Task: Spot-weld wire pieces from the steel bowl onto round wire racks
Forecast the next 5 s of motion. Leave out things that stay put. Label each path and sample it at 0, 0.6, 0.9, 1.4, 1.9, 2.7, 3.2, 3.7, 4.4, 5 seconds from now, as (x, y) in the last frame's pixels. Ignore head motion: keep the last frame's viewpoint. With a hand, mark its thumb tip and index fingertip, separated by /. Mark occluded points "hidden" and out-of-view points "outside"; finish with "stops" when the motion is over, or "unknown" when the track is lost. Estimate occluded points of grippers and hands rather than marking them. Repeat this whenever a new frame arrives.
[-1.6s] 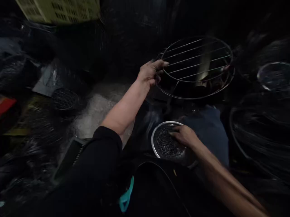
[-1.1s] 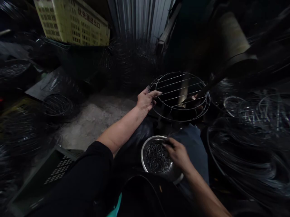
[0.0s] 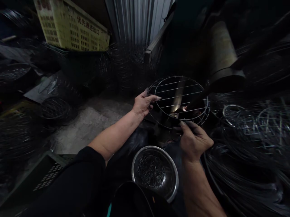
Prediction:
short bent wire piece: (179, 119) (178, 113) (178, 111) (178, 112) hidden hidden hidden hidden hidden hidden
short bent wire piece: hidden hidden hidden hidden hidden (170, 167) (183, 163) (178, 118) (178, 113) (179, 111)
right hand: (181, 120)/(184, 122) (183, 114)/(184, 115) (182, 112)/(184, 113) (180, 117)/(184, 117) (173, 133)/(172, 131) (172, 168)/(170, 167) (183, 161)/(184, 160) (180, 119)/(179, 118) (179, 118)/(182, 118) (182, 112)/(184, 113)

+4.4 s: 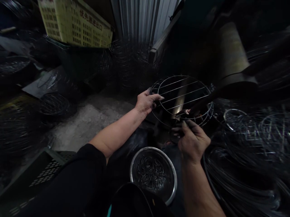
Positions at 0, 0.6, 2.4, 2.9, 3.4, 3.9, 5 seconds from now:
round wire rack: (181, 101) (184, 101) (176, 103) (178, 107) (177, 109) (179, 105) (181, 100)
left hand: (164, 98)/(158, 92) (164, 94)/(158, 91) (158, 94)/(149, 89) (162, 102)/(154, 95) (159, 103)/(153, 95) (164, 101)/(156, 94) (166, 97)/(158, 90)
right hand: (181, 121)/(184, 121) (184, 116)/(186, 116) (155, 163)/(150, 164) unknown

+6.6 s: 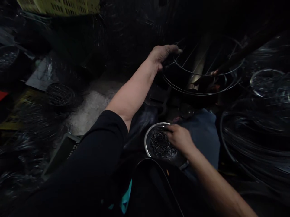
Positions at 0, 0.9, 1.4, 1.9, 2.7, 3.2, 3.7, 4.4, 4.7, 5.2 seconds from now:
round wire rack: hidden (196, 62) (201, 60) (203, 60) (202, 63) (203, 63) (204, 63) (195, 69) (201, 67) (205, 61)
short bent wire piece: hidden hidden hidden hidden hidden hidden hidden hidden (204, 94) (203, 84)
right hand: (168, 129)/(165, 128) (206, 89)/(203, 88) (208, 84)/(209, 84) (208, 84)/(211, 84) (206, 87)/(209, 87) (205, 87)/(207, 88) (165, 134)/(160, 131) (173, 142)/(166, 142) (209, 95)/(204, 94) (209, 85)/(209, 87)

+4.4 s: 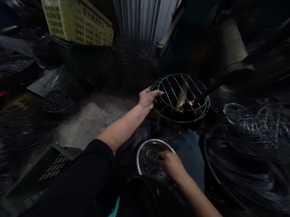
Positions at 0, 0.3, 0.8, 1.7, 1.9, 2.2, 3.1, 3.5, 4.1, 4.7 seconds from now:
round wire rack: (181, 98) (185, 97) (187, 93) (186, 92) (185, 95) (185, 95) (185, 96) (181, 94) (184, 94) (189, 93)
short bent wire piece: hidden (188, 117) (187, 109) (186, 104) (185, 107) (185, 107) hidden hidden hidden hidden
short bent wire piece: hidden hidden hidden hidden hidden hidden hidden (166, 148) (185, 109) (185, 108)
left hand: (164, 92)/(158, 89) (168, 93)/(161, 90) (169, 90)/(163, 86) (168, 87)/(162, 80) (168, 87)/(162, 82) (168, 87)/(163, 83) (169, 86)/(163, 84) (165, 91)/(160, 88) (169, 93)/(163, 87) (173, 91)/(166, 82)
right hand: (164, 158)/(159, 159) (191, 118)/(189, 117) (191, 111)/(191, 112) (191, 104)/(193, 106) (189, 110)/(190, 109) (188, 112)/(189, 112) (152, 154)/(146, 153) (169, 149)/(164, 147) (188, 110)/(188, 110) (189, 111)/(191, 113)

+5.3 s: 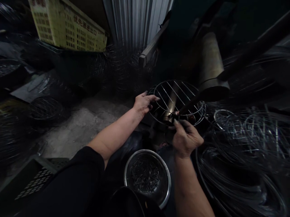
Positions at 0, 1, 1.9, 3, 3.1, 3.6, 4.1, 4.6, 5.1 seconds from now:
round wire rack: (177, 104) (178, 108) (171, 110) (166, 115) (165, 114) (164, 122) (165, 124) (167, 123) (167, 121)
right hand: (176, 119)/(177, 120) (176, 126)/(179, 125) (189, 129)/(190, 124) (185, 122)/(186, 118) (182, 128)/(182, 123) (182, 143)/(182, 135) (181, 142)/(181, 137) (184, 141)/(187, 137) (183, 140)/(188, 137)

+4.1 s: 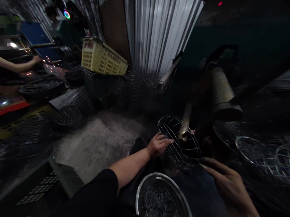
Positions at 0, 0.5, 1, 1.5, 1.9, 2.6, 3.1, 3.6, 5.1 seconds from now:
round wire rack: (179, 142) (182, 141) (182, 139) (183, 139) (184, 140) (184, 141) (187, 142) (183, 141) (185, 141)
left hand: (165, 145)/(172, 141) (168, 145)/(175, 141) (168, 143)/(176, 142) (171, 143)/(178, 140) (173, 144)/(179, 141) (172, 146)/(178, 139) (174, 148)/(180, 141) (175, 150)/(176, 138) (182, 153)/(173, 134)
right hand: (199, 163)/(199, 159) (202, 163)/(205, 160) (201, 162)/(206, 160) (203, 162)/(207, 160) (205, 161)/(211, 160) (206, 157)/(210, 154) (209, 156)/(213, 154) (203, 147)/(206, 144) (203, 144)/(205, 142)

